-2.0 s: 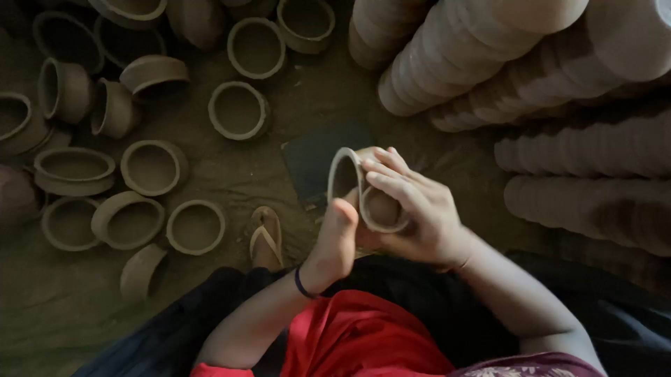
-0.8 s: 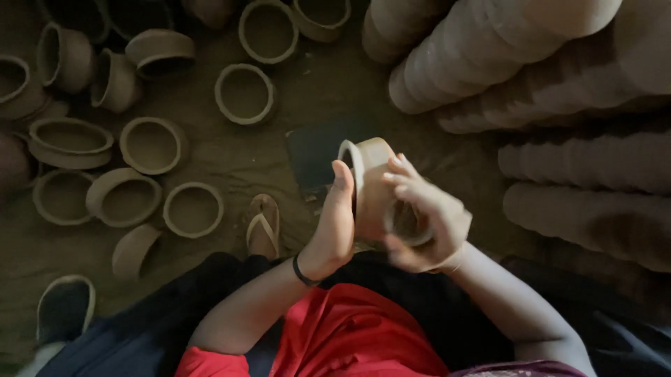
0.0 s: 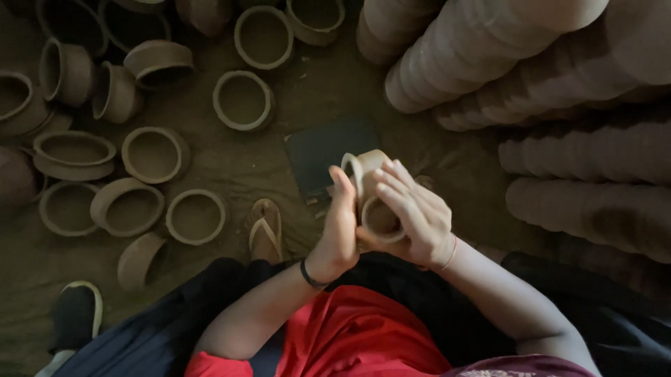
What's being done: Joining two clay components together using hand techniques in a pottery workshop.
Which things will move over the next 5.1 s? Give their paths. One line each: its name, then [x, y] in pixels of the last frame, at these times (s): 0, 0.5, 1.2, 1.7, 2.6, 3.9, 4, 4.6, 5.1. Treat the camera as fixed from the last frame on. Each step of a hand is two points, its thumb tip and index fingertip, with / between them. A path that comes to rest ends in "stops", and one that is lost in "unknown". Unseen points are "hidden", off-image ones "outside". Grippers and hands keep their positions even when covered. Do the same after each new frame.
small clay pot: [368, 186] [381, 190] [381, 206] [364, 194] [368, 203] [402, 210] [398, 208] [388, 218] [333, 173]
ring-shaped scraping tool: [384, 218] [381, 229] [408, 168] [402, 218] [414, 209] [422, 153] [421, 149] [382, 172] hidden
left hand: [327, 174]/[383, 166] [329, 170]/[400, 173] [381, 191]/[407, 196] [374, 235]/[395, 217] [343, 196]/[394, 179] [409, 262]/[404, 247] [399, 227]/[401, 231] [418, 269]/[392, 261] [346, 194]/[344, 193]
right hand: [356, 225]/[381, 180] [359, 237]/[380, 191] [399, 168]/[390, 148] [366, 230]/[394, 185] [401, 240]/[390, 192] [441, 142]/[406, 146] [421, 154]/[412, 136] [380, 166]/[376, 178] [373, 154]/[361, 150]

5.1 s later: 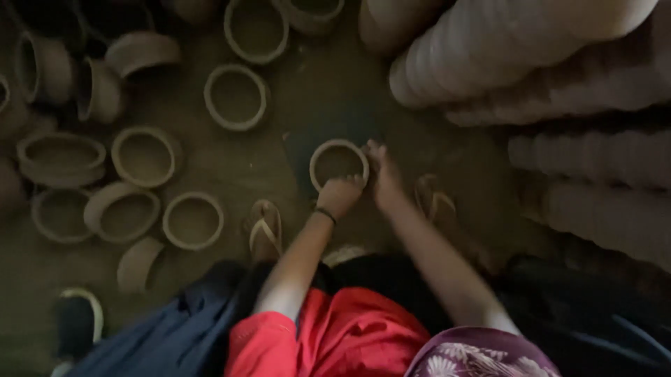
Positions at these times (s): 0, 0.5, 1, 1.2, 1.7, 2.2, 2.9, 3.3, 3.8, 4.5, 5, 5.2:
small clay pot: [340, 168] [333, 177] [341, 166] [336, 165] [346, 169] [342, 179] [348, 163] [343, 162] [339, 168] [347, 181] [349, 173] [348, 167]
left hand: [354, 188]/[352, 187] [351, 200]/[346, 203] [358, 185]/[355, 186] [357, 178]/[356, 172] [374, 177]/[357, 151] [362, 188]/[366, 171] [374, 183]/[374, 171] [356, 188]/[359, 181] [366, 185]/[360, 175] [373, 197]/[371, 191] [375, 196]/[375, 187] [375, 182]/[372, 167]
right hand: [383, 148]/[369, 143] [307, 182]/[308, 176] [350, 158]/[345, 143] [369, 183]/[372, 169] [380, 156]/[375, 146] [309, 161]/[306, 161] [327, 158]/[319, 146] [377, 181]/[377, 170] [369, 138]/[357, 138] [317, 161]/[315, 162] [323, 161]/[317, 149] [359, 151]/[356, 133]

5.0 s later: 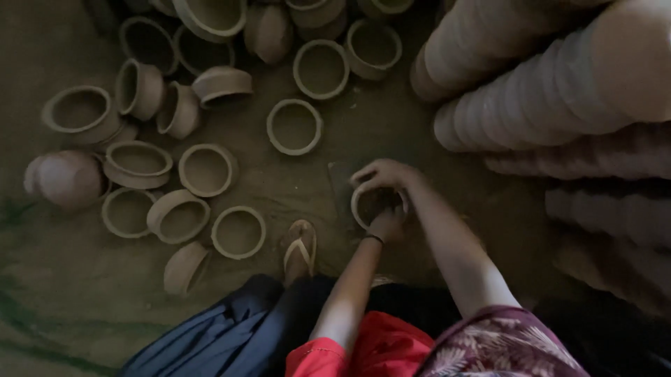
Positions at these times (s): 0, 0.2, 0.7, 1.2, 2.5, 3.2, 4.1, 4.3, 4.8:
small clay pot: [379, 205] [378, 200] [375, 199] [368, 194] [475, 195] outside [605, 353] [609, 356] hidden
ring-shaped scraping tool: hidden [402, 180] [378, 172] [373, 164] hidden hidden hidden hidden hidden
left hand: [400, 230]/[400, 220] [402, 216]/[400, 201] [363, 183]/[349, 166] [344, 183]/[345, 177] [378, 179]/[382, 188] [372, 195]/[372, 205] [351, 204]/[352, 214] [336, 199]/[332, 208] [349, 206]/[344, 215]
right hand: [358, 193]/[353, 181] [392, 187]/[390, 170] [376, 170]/[379, 159] [365, 177]/[361, 156] [493, 219]/[481, 204] outside [566, 328]/[581, 343] [562, 327]/[582, 339] [669, 349]/outside

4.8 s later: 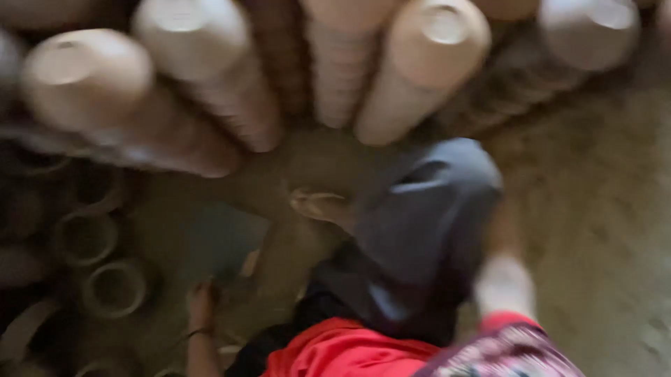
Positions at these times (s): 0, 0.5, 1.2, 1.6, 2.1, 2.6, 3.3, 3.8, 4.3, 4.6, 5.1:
ring-shaped scraping tool: hidden hidden [228, 285] [244, 278] [252, 268] [253, 269] outside outside [73, 376] [53, 327] outside
left hand: [208, 279]/[211, 289] [185, 300]/[204, 295] [160, 318]/[165, 314] outside outside outside outside outside outside outside outside
right hand: [428, 149]/[447, 110] [184, 325]/[150, 271] [230, 284]/[211, 276] [252, 280]/[227, 271] [260, 273]/[235, 262] [262, 274]/[240, 261] outside outside outside [49, 335]/[37, 309] outside

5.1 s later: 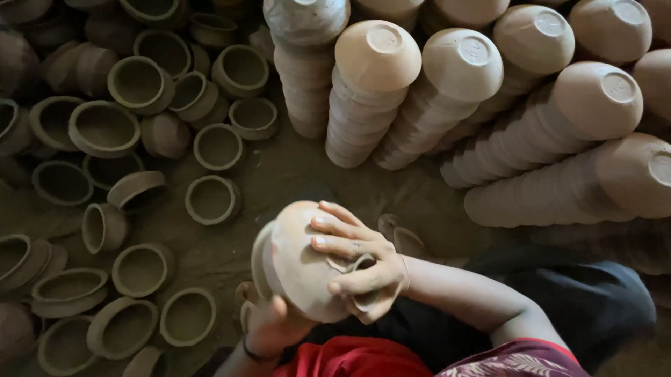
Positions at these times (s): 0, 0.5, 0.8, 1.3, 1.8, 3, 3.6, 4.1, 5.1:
ring-shaped scraping tool: [366, 283] [348, 225] [339, 198] [377, 279] [359, 255] [355, 251] [375, 261] [386, 283] [391, 289]
cracked clay pot: [306, 262] [324, 272] [316, 239] [315, 263] [324, 275] [329, 282] [319, 261] [328, 284] [321, 286]
left hand: [264, 295]/[300, 235] [362, 328]/[368, 294] [317, 276]/[328, 241] [286, 293]/[323, 243] [368, 336]/[376, 289] [370, 311]/[370, 259] [305, 307]/[320, 221] [374, 346]/[356, 264] [356, 355]/[361, 272]
right hand: [348, 295]/[334, 286] [347, 217]/[320, 186] [353, 188]/[324, 173] [374, 303]/[343, 259] [378, 285]/[337, 242] [374, 269]/[329, 229] [393, 261]/[346, 220] [400, 304]/[355, 263] [391, 311]/[356, 257]

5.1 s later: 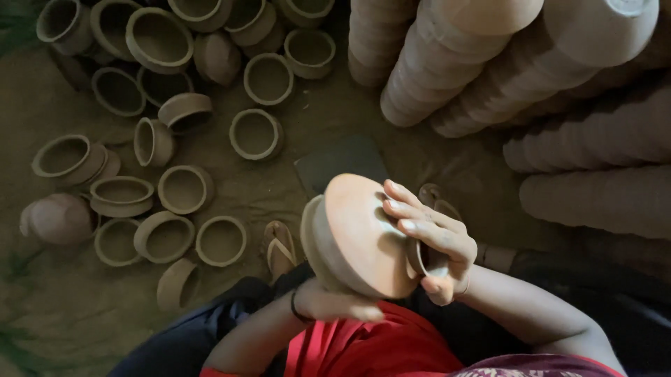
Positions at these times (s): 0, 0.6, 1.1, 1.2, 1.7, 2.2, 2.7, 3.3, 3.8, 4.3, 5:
ring-shaped scraping tool: [431, 258] [380, 179] [419, 169] [418, 169] [400, 236] [406, 240] [396, 232] [407, 240] [394, 227] [396, 226] [388, 242]
cracked clay pot: [359, 238] [396, 247] [379, 204] [377, 202] [378, 208] [376, 209] [372, 206] [364, 201] [365, 197] [341, 185] [361, 201]
left hand: [375, 314]/[395, 236] [394, 286]/[412, 262] [349, 205]/[360, 226] [345, 200]/[351, 229] [358, 222]/[350, 244] [359, 226]/[353, 246] [354, 218]/[349, 239] [326, 202]/[324, 227] [341, 209]/[332, 229] [283, 187]/[286, 213] [309, 190]/[331, 220]
right hand: [426, 280]/[400, 217] [404, 173]/[369, 167] [430, 193]/[423, 132] [432, 194]/[414, 138] [375, 235]/[399, 194] [372, 239]/[397, 200] [372, 227]/[389, 190] [373, 245]/[393, 199] [371, 234]/[386, 190] [365, 244]/[386, 193] [363, 240]/[382, 198]

